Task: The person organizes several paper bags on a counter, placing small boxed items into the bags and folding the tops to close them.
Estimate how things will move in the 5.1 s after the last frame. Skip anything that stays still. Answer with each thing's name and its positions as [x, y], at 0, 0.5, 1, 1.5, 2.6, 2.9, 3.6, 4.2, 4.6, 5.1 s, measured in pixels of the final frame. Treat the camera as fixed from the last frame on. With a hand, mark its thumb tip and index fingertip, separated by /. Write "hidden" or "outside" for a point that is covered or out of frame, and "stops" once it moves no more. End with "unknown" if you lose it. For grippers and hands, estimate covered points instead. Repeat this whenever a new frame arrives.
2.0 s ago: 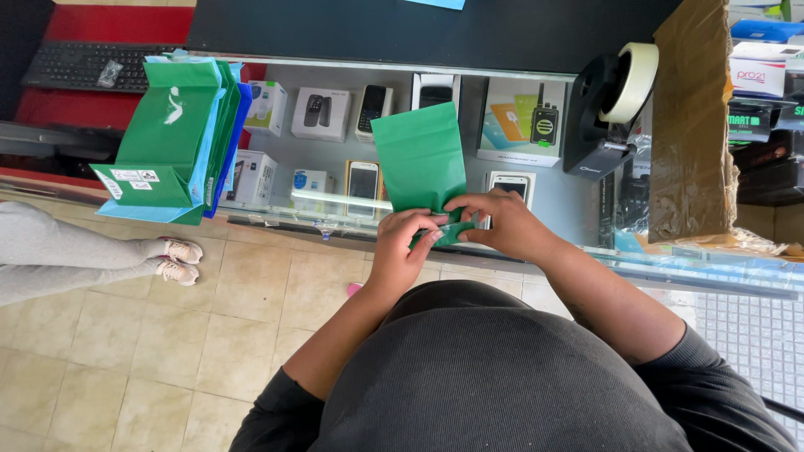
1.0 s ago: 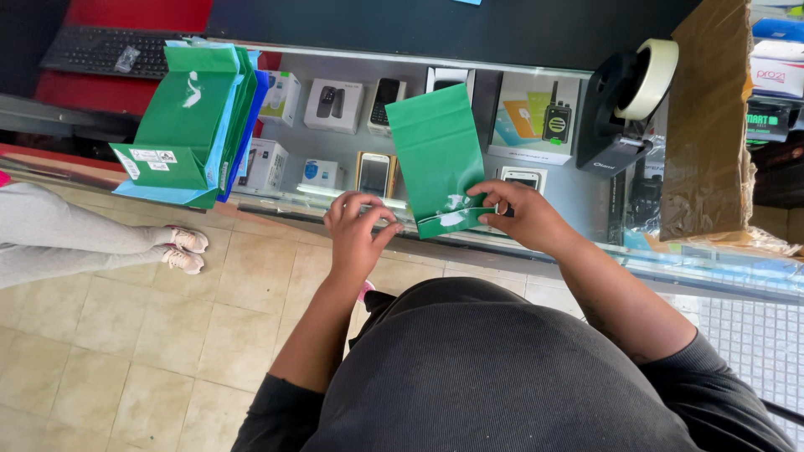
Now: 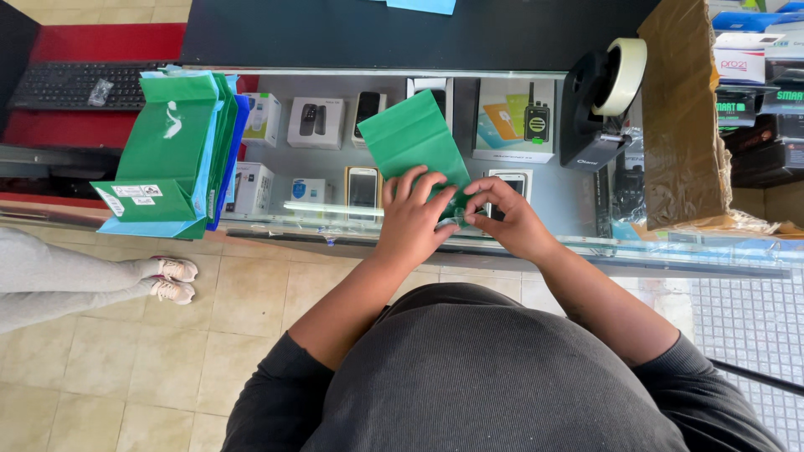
green paper bag: [415, 151] [416, 152] [417, 166] [417, 162] [423, 157] [446, 185] [482, 144] [275, 118] [283, 148] [331, 131]
small green, white and blue box: hidden hidden hidden hidden hidden hidden hidden [557, 196] outside [738, 157]
left hand: [455, 226]/[453, 191] [449, 216]/[442, 215] [391, 238]/[389, 227] [428, 226]/[432, 221] [453, 220]/[455, 229] [375, 144]/[354, 133] [431, 128]/[398, 119] [184, 165]/[164, 142] [195, 179]/[181, 172] [273, 206]/[261, 181]
right hand: [467, 218]/[465, 191] [471, 212]/[467, 189] [470, 212]/[469, 191] [477, 217]/[472, 206] [471, 240]/[465, 229] [505, 209]/[506, 193] [503, 194]/[490, 189] [572, 219]/[588, 170] outside [714, 172]/[726, 140]

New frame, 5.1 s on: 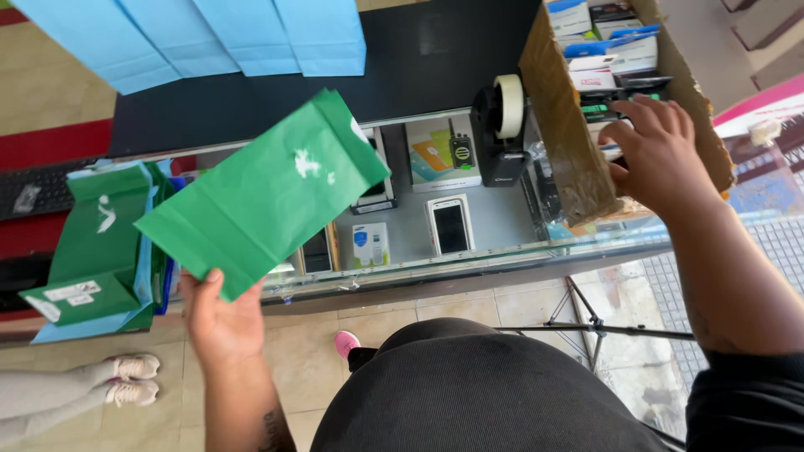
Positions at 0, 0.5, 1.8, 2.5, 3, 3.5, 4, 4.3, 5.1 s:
green paper bag: [266, 195] [433, 275] [241, 237] [98, 250] stops
light blue paper bag: [324, 34] [324, 34] [324, 34] [324, 34] [324, 34] [354, 113] [382, 183] [393, 194] [415, 198]
small green, white and blue box: [616, 153] [622, 138] stops
left hand: [219, 276]/[204, 254] [364, 289]/[398, 298] [254, 324]/[247, 310] [42, 309]/[9, 293] [29, 414]/[43, 370] [49, 440]/[66, 387] [277, 346]/[291, 311] [407, 271]/[406, 250] [449, 274]/[442, 246]
right hand: [605, 168]/[605, 141] [427, 294]/[405, 236] [332, 319]/[314, 294] [305, 297]/[296, 280] [289, 88]/[289, 73] unknown

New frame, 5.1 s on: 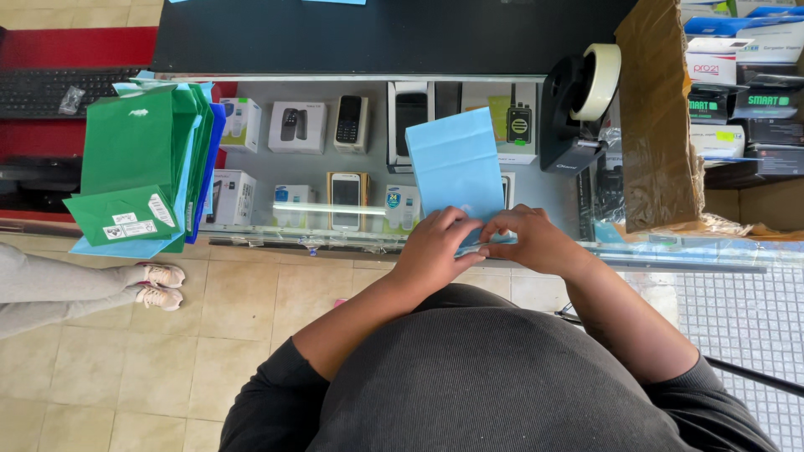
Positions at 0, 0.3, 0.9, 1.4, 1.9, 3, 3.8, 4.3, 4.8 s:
light blue paper bag: [457, 169] [456, 173] [461, 181] [447, 173] [443, 206] [437, 192] [417, 150] [301, 170] [249, 179]
small green, white and blue box: hidden hidden hidden hidden hidden hidden [519, 212] outside [755, 196]
left hand: [478, 257]/[476, 227] [477, 242]/[477, 242] [404, 251]/[402, 247] [413, 243]/[409, 225] [418, 236]/[427, 224] [362, 166]/[358, 169] [317, 164]/[292, 102] unknown
right hand: [483, 255]/[485, 246] [485, 246]/[486, 244] [489, 233]/[484, 229] [472, 233]/[467, 237] [456, 238]/[457, 245] [494, 210]/[491, 188] [535, 200]/[507, 181] outside [740, 225]/[768, 164]

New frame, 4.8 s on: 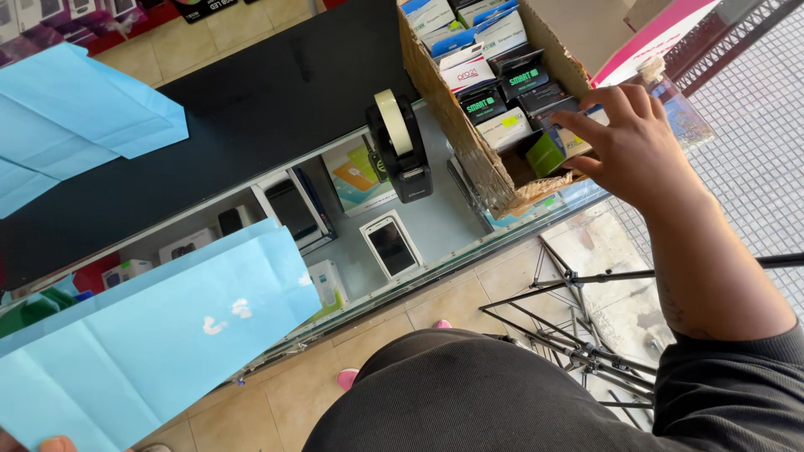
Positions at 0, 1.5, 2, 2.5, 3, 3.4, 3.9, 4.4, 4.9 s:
light blue paper bag: [151, 339] [158, 328] outside stops
light blue paper bag: [100, 103] [100, 103] [100, 103] [100, 103] [118, 138] [250, 241] [281, 251] [290, 251] [292, 251]
small green, white and blue box: [562, 144] hidden hidden hidden hidden hidden hidden [536, 174] [536, 174]
left hand: [27, 441]/[30, 439] [169, 417]/[82, 396] outside outside outside outside [339, 304]/[321, 280] [345, 305]/[327, 274] [347, 303]/[331, 282]
right hand: [568, 169]/[553, 118] [258, 355]/[234, 306] [222, 374]/[211, 359] [89, 161]/[94, 136] [165, 125]/[157, 116] [315, 296]/[301, 260] [346, 288]/[329, 279] [356, 294]/[334, 276] [359, 292]/[341, 273]

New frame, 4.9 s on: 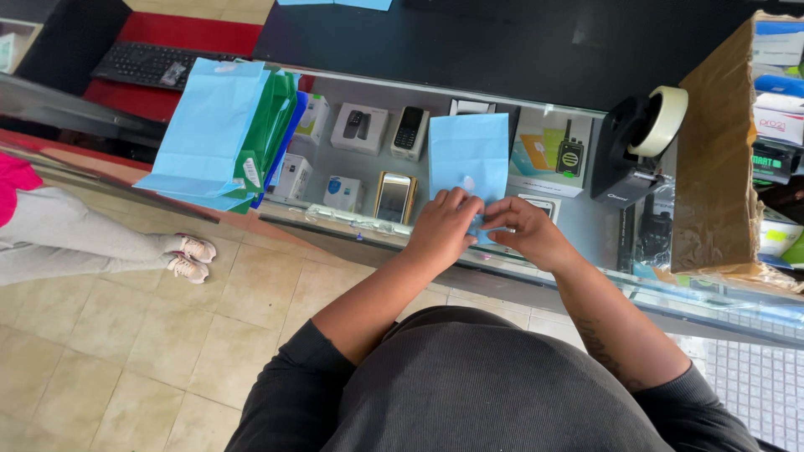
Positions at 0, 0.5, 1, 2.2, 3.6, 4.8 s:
light blue paper bag: [469, 167] [468, 174] [475, 169] [474, 177] [490, 183] [382, 119]
left hand: [470, 240]/[477, 214] [469, 227]/[465, 221] [466, 230]/[458, 233] [399, 237]/[390, 204] [505, 228]/[507, 230] [283, 131]/[285, 144]
right hand: [490, 238]/[486, 213] [486, 245]/[483, 222] [481, 242]/[483, 234] [486, 234]/[486, 225] [529, 247]/[516, 251] [624, 226]/[629, 193]

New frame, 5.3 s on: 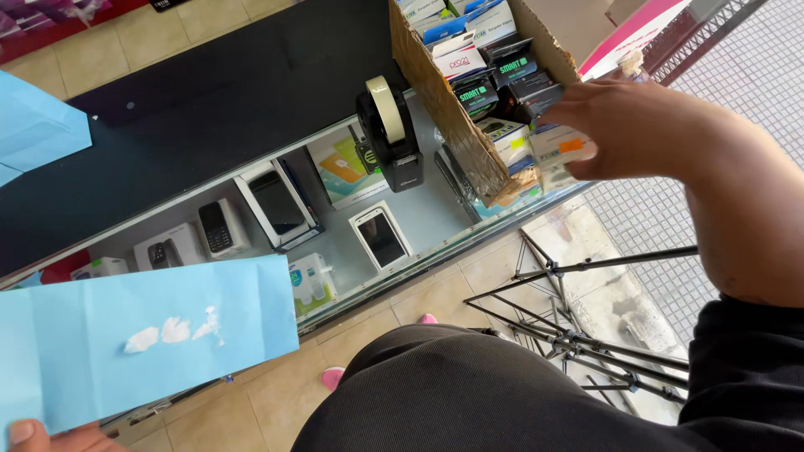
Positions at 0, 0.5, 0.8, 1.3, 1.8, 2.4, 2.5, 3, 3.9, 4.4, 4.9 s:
light blue paper bag: [144, 313] [146, 346] [197, 318] [318, 300] [171, 322] outside outside outside stops
light blue paper bag: [38, 119] [38, 119] [38, 119] [38, 119] [38, 119] [38, 119] [38, 119] [38, 119] [160, 203] [281, 247] [283, 244]
small green, white and blue box: [562, 151] [516, 96] [514, 111] [491, 103] stops
right hand: [572, 172]/[542, 128] [523, 116]/[511, 63] [527, 129]/[500, 79] [351, 274]/[326, 213] [224, 352]/[243, 348] outside outside/[16, 348] [53, 213]/[62, 199] [196, 222]/[183, 227] [341, 311]/[315, 269] [347, 295]/[340, 290]

